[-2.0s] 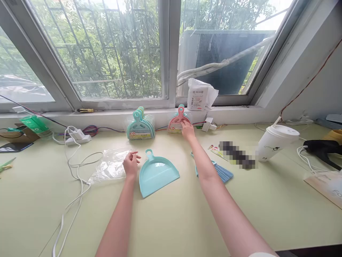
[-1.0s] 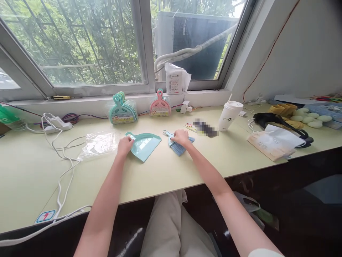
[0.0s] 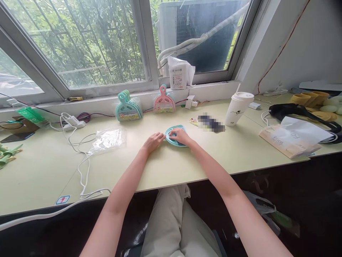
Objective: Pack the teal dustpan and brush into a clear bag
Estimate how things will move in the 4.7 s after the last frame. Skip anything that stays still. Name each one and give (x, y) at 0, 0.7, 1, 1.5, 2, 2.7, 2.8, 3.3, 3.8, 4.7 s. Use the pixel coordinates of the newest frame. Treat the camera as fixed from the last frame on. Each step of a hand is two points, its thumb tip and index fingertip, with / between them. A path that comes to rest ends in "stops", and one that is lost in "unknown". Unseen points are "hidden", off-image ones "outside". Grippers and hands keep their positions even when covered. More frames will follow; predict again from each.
teal dustpan: (176, 136) (173, 133) (159, 130) (152, 128) (161, 129) (161, 128) (161, 128) (163, 127) (168, 127) (166, 131)
teal brush with blue bristles: (176, 136) (170, 138) (158, 132) (152, 129) (161, 131) (160, 128) (160, 129) (162, 128) (166, 127) (165, 132)
colorful label card: (196, 123) (196, 123) (195, 123) (175, 135) (170, 128) (167, 131) (167, 131) (168, 130) (172, 128) (170, 132)
clear plastic bag: (108, 141) (108, 141) (108, 141) (108, 141) (108, 141) (108, 141) (108, 141) (108, 141) (106, 140) (138, 130)
left hand: (161, 139)/(166, 139) (169, 136)/(167, 130) (155, 129)/(154, 130) (147, 130)/(146, 128) (161, 131)/(159, 129) (161, 135)/(157, 128) (162, 135)/(157, 128) (160, 131)/(160, 129) (122, 140)/(121, 138) (138, 132)/(142, 129)
right hand: (169, 138)/(169, 137) (170, 127)/(170, 128) (187, 127)/(189, 122) (173, 136)/(171, 133) (169, 126)/(170, 122) (169, 128)/(169, 126) (169, 130)/(168, 127) (170, 129)/(171, 127) (173, 128)/(175, 126) (172, 131)/(173, 129)

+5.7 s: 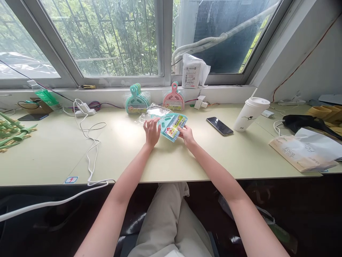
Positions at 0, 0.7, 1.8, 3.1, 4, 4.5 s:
teal dustpan: (173, 126) (175, 119) (172, 119) (175, 119) (169, 125) (168, 126)
clear plastic bag: (154, 115) (160, 112) (160, 111) (170, 114) (164, 124) (161, 126)
left hand: (160, 125)/(160, 119) (168, 127)/(168, 122) (162, 122)/(166, 121) (151, 118)/(146, 115) (169, 130)/(170, 124) (166, 131)/(174, 124)

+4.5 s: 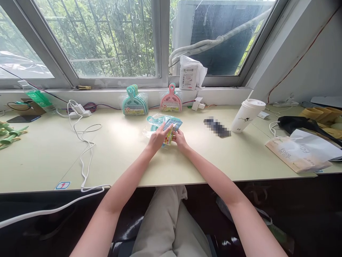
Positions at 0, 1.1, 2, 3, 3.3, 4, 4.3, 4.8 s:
teal dustpan: (166, 128) (162, 132) (163, 132) (160, 134) (158, 138) (170, 122) stops
teal brush with blue bristles: (165, 128) (161, 132) (163, 132) (159, 134) (157, 138) (169, 122) stops
colorful label card: (169, 134) (167, 135) (169, 134) (170, 134) (167, 136) (173, 129) (175, 125) (172, 127)
clear plastic bag: (159, 128) (155, 133) (156, 134) (158, 134) (157, 138) (170, 124) stops
left hand: (163, 133)/(172, 126) (166, 133)/(171, 125) (165, 133)/(169, 124) (145, 119)/(148, 120) (136, 113)/(136, 111) (168, 132)/(164, 128) (170, 131)/(165, 123) (161, 124)/(166, 122)
right hand: (171, 130)/(171, 129) (168, 133)/(168, 131) (169, 132)/(169, 131) (171, 133)/(168, 130) (168, 134)/(166, 133) (175, 129)/(176, 127) stops

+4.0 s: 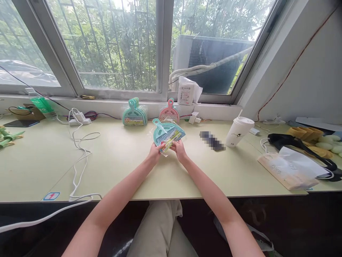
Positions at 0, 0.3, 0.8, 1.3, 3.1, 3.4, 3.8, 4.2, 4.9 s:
teal dustpan: (168, 134) (169, 132) (167, 133) (168, 131) (157, 141) (164, 135) (170, 132) (171, 130) (168, 132)
teal brush with blue bristles: (167, 134) (168, 132) (166, 133) (168, 131) (156, 141) (163, 135) (170, 132) (170, 130) (168, 132)
colorful label card: (170, 141) (172, 138) (170, 139) (171, 137) (162, 146) (168, 141) (173, 138) stops
clear plastic bag: (168, 136) (169, 133) (168, 135) (169, 134) (158, 143) (164, 138) (171, 135) (171, 134) (169, 137)
left hand: (166, 144)/(162, 140) (168, 143)/(163, 135) (160, 135)/(164, 134) (144, 130)/(161, 132) (153, 134)/(164, 134) (145, 132)/(157, 133) (160, 134)/(160, 130) (165, 141)/(164, 134) (162, 141)/(160, 135)
right hand: (172, 141)/(173, 139) (171, 141)/(174, 137) (170, 141)/(174, 137) (170, 140)/(174, 136) (161, 149)/(161, 145) (167, 143)/(168, 140) (171, 140)/(173, 137) (171, 140)/(173, 137) (175, 137)/(173, 139)

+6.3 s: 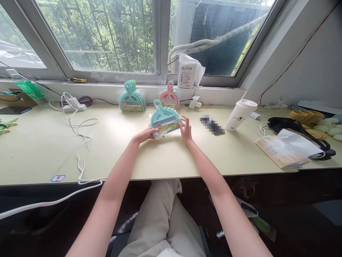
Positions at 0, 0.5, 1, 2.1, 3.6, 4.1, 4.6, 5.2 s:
teal dustpan: (165, 121) (172, 118) (168, 115) (167, 99) stops
teal brush with blue bristles: (165, 121) (172, 118) (168, 115) (167, 99) stops
colorful label card: (167, 128) (171, 124) (168, 123) (166, 106) stops
clear plastic bag: (166, 124) (172, 119) (168, 117) (167, 99) stops
teal dustpan and brush set with label: (131, 101) (131, 101) (131, 101) (131, 101) (131, 101) (131, 101) (134, 101) (153, 116)
clear plastic bag: (131, 102) (131, 102) (131, 102) (131, 102) (131, 102) (131, 102) (133, 103) (151, 118)
left hand: (160, 130)/(161, 125) (164, 130)/(161, 118) (156, 124)/(148, 115) (159, 103)/(156, 101) (129, 107)/(125, 102) unknown
right hand: (179, 122)/(179, 118) (183, 123)/(184, 123) (179, 124)/(182, 124) (174, 104)/(178, 98) (172, 127)/(171, 124) (172, 125)/(170, 123) (172, 125)/(170, 123) (170, 120)/(166, 116)

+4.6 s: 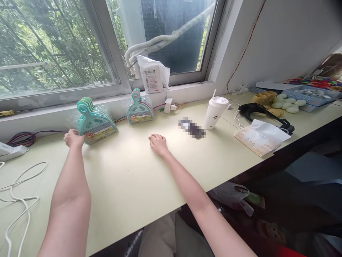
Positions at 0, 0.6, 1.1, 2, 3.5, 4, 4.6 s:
teal dustpan and brush set with label: (96, 125) (125, 138) (131, 140) (134, 144) (150, 134) (147, 135) (147, 136)
clear plastic bag: (96, 126) (124, 140) (133, 144) (110, 152) (56, 174) stops
bagged teal dustpan and brush set: hidden (94, 126) (94, 126) (94, 126) (87, 126) (88, 122) (84, 127)
left hand: (90, 133)/(80, 132) (123, 144)/(112, 137) (127, 148)/(120, 144) (90, 153)/(101, 149) (99, 133)/(91, 131) (104, 127)/(94, 126) (98, 130)/(92, 126)
right hand: (151, 141)/(149, 139) (145, 141)/(140, 136) (142, 140)/(142, 143) (142, 145)/(142, 141) (153, 136)/(155, 133) stops

